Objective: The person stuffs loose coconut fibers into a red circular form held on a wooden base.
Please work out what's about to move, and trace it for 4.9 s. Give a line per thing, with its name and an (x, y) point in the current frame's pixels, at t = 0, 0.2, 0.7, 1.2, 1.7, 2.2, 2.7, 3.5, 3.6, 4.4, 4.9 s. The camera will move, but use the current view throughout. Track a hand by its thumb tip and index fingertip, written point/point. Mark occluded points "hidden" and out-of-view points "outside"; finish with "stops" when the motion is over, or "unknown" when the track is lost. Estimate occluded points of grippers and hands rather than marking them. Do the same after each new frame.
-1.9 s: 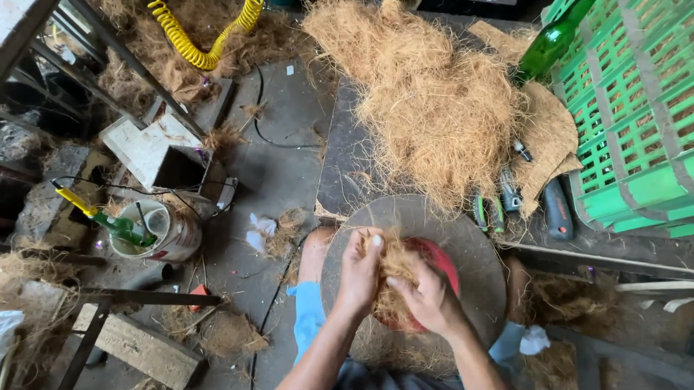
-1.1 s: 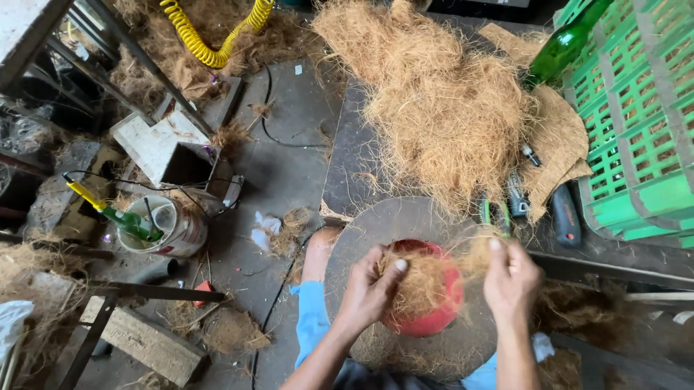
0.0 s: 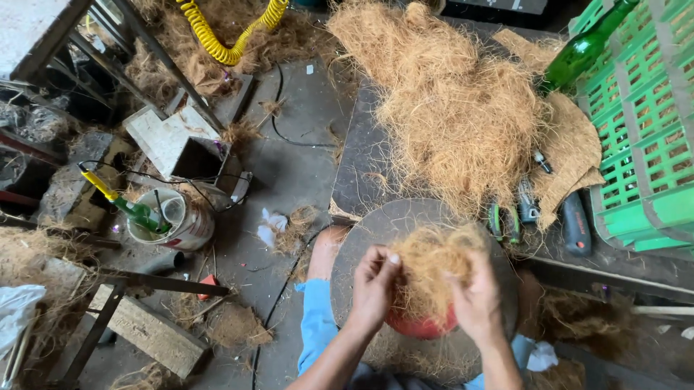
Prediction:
handful of brown coconut fibers: (436, 265) (432, 265) (433, 273) (429, 272) (434, 284) (437, 278) (435, 275) (433, 277) (423, 282) (478, 248) (436, 252)
left hand: (395, 255)/(393, 263) (396, 259)/(391, 250) (406, 255)/(398, 259) (390, 249)/(383, 250) (421, 272)/(406, 261) (430, 281)/(419, 266) (403, 271)/(401, 271) (408, 255)/(399, 255) (417, 256)/(409, 254) (379, 253)/(378, 252) (381, 255)/(378, 236)
right hand: (451, 272)/(463, 249) (466, 266)/(473, 253) (484, 260)/(480, 264) (480, 267)/(477, 263) (463, 272)/(462, 270) (474, 264)/(468, 264) (512, 265)/(511, 255) (462, 285)/(465, 262) (430, 292)/(437, 262) (540, 254)/(539, 248) (512, 252)/(512, 249)

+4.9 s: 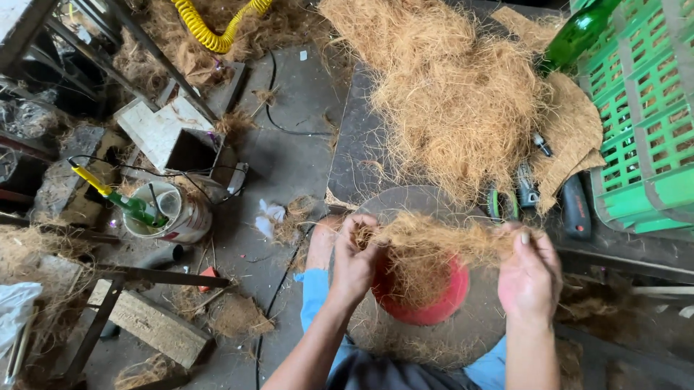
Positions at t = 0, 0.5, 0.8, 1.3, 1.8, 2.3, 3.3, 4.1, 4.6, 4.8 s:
handful of brown coconut fibers: (436, 241) (421, 244) (419, 255) (419, 266) (433, 261) (420, 257) (427, 248) (424, 253) (445, 227) (485, 228)
left hand: (380, 244)/(377, 225) (382, 241)/(372, 224) (427, 261)/(415, 232) (414, 257)/(400, 227) (421, 256)/(413, 241) (408, 241)/(407, 251) (401, 254)/(393, 229) (390, 238)/(382, 225) (433, 262)/(419, 228) (386, 228)/(370, 216)
right hand: (514, 240)/(514, 237) (508, 235)/(507, 232) (431, 253)/(437, 241) (447, 254)/(440, 247) (464, 238)/(459, 239) (431, 257)/(424, 245) (502, 238)/(502, 220) (496, 232)/(492, 224) (440, 222)/(452, 226) (498, 220)/(501, 223)

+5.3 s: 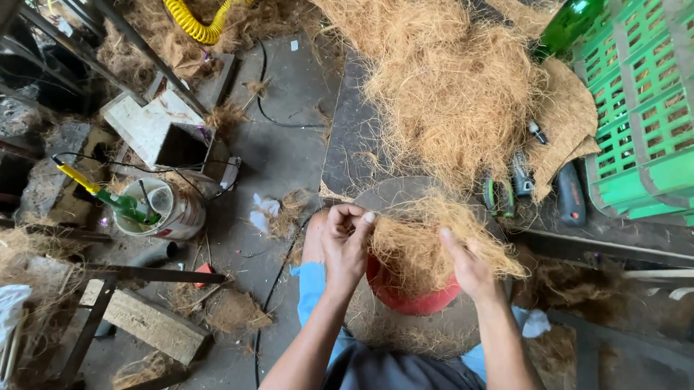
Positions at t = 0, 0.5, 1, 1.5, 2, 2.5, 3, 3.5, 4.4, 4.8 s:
handful of brown coconut fibers: (439, 236) (457, 238) (480, 244) outside hidden hidden hidden hidden hidden hidden
handful of brown coconut fibers: hidden hidden hidden hidden hidden hidden hidden (478, 154) (474, 300) (417, 305)
left hand: (376, 216)/(367, 212) (383, 218)/(381, 221) (392, 237)/(389, 218) (407, 263)/(403, 243) (409, 245)/(405, 230) (448, 133)/(458, 119) (469, 99)/(473, 82) (520, 100)/(470, 78) (514, 108)/(475, 62) (394, 276)/(405, 242)
right hand: (426, 230)/(427, 227) (420, 226)/(431, 227) (468, 226)/(482, 215) outside unknown

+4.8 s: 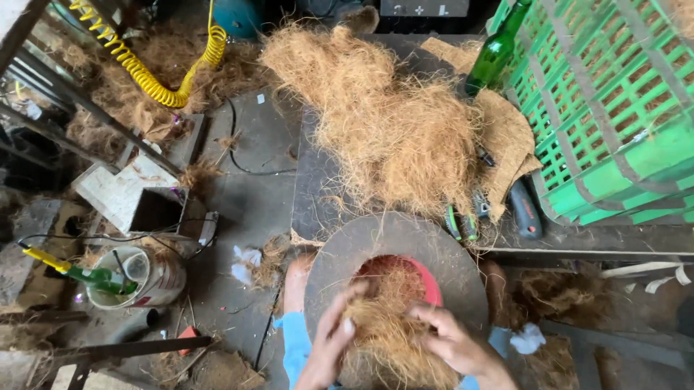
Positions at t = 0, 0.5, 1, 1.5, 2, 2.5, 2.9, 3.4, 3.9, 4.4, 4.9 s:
handful of brown coconut fibers: (388, 341) (377, 291) (371, 283) (390, 265) (387, 302) (391, 301) (414, 321) (397, 340) (382, 284) (377, 284) (404, 281)
left hand: (351, 319)/(365, 282) (338, 293)/(323, 283) (380, 301)/(358, 271) (383, 297)/(375, 263) (349, 297)/(338, 303) (324, 286)/(318, 296) (374, 296)/(364, 303) (393, 319)/(392, 315) (369, 277)/(364, 267) (357, 277)/(356, 273) (391, 315)/(372, 269)
right hand: (416, 336)/(398, 321) (424, 282)/(415, 283) (390, 299)/(383, 291) (404, 302)/(409, 297) (445, 293)/(437, 278) (462, 287)/(461, 281) (458, 273)/(456, 268) (431, 279)/(427, 275) (395, 309)/(398, 276) (391, 309)/(396, 275) (432, 278)/(431, 266)

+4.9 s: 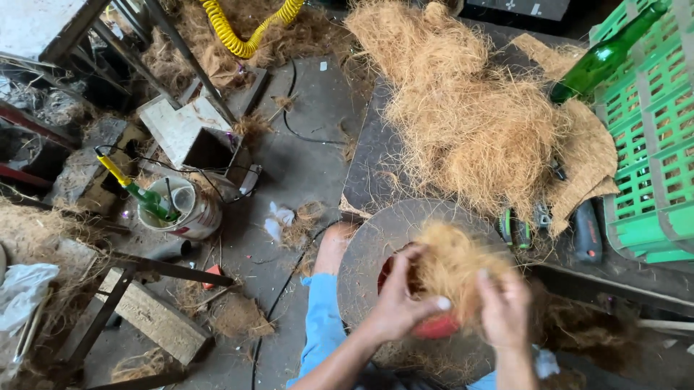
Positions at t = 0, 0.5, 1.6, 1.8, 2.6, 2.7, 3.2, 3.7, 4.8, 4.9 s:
handful of brown coconut fibers: (455, 269) (444, 271) (433, 279) (456, 286) (430, 284) (450, 284) (440, 279) (444, 280) (432, 272) (455, 273)
left hand: (443, 295)/(427, 249) (424, 293)/(419, 252) (436, 298)/(434, 270) (409, 286)/(407, 259) (445, 307)/(432, 247) (442, 305)/(431, 247) (431, 272)/(424, 278) (417, 266)/(409, 278) (384, 249)/(394, 266) (368, 240)/(385, 252)
right hand: (482, 274)/(482, 261) (463, 284)/(472, 252) (440, 288)/(439, 262) (494, 284)/(505, 259) (435, 301)/(435, 272) (455, 290)/(458, 268) (462, 282)/(465, 256) (475, 273)/(477, 267) (460, 279)/(460, 262) (499, 270)/(503, 254)

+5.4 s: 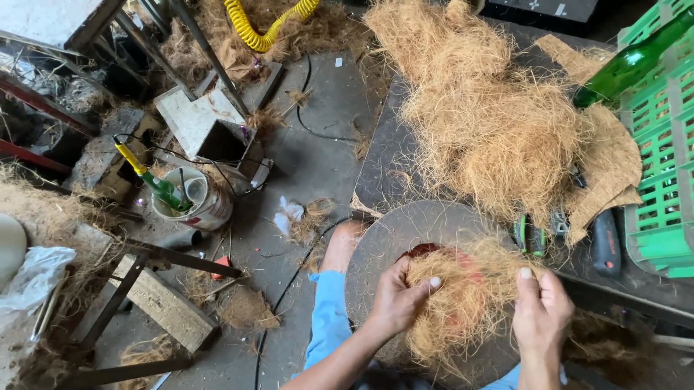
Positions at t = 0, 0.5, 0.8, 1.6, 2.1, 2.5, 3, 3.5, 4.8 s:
handful of brown coconut fibers: (461, 295) (457, 296) (460, 284) (451, 287) (436, 259) (458, 269) (460, 270) (436, 271) (453, 279)
left hand: (439, 282)/(421, 284) (419, 268)/(407, 287) (458, 308)/(450, 291) (423, 308)/(428, 284) (428, 269)/(418, 247) (434, 286)/(426, 264) (445, 289)/(439, 274) (434, 282)/(432, 268) (410, 270)/(404, 270)
right hand: (522, 272)/(515, 270) (515, 275)/(510, 269) (497, 276)/(496, 264) (489, 282)/(492, 262) (426, 307)/(433, 278) (474, 281)/(476, 262) (493, 269)/(492, 292) (443, 286)/(443, 270) (493, 275)/(500, 261)

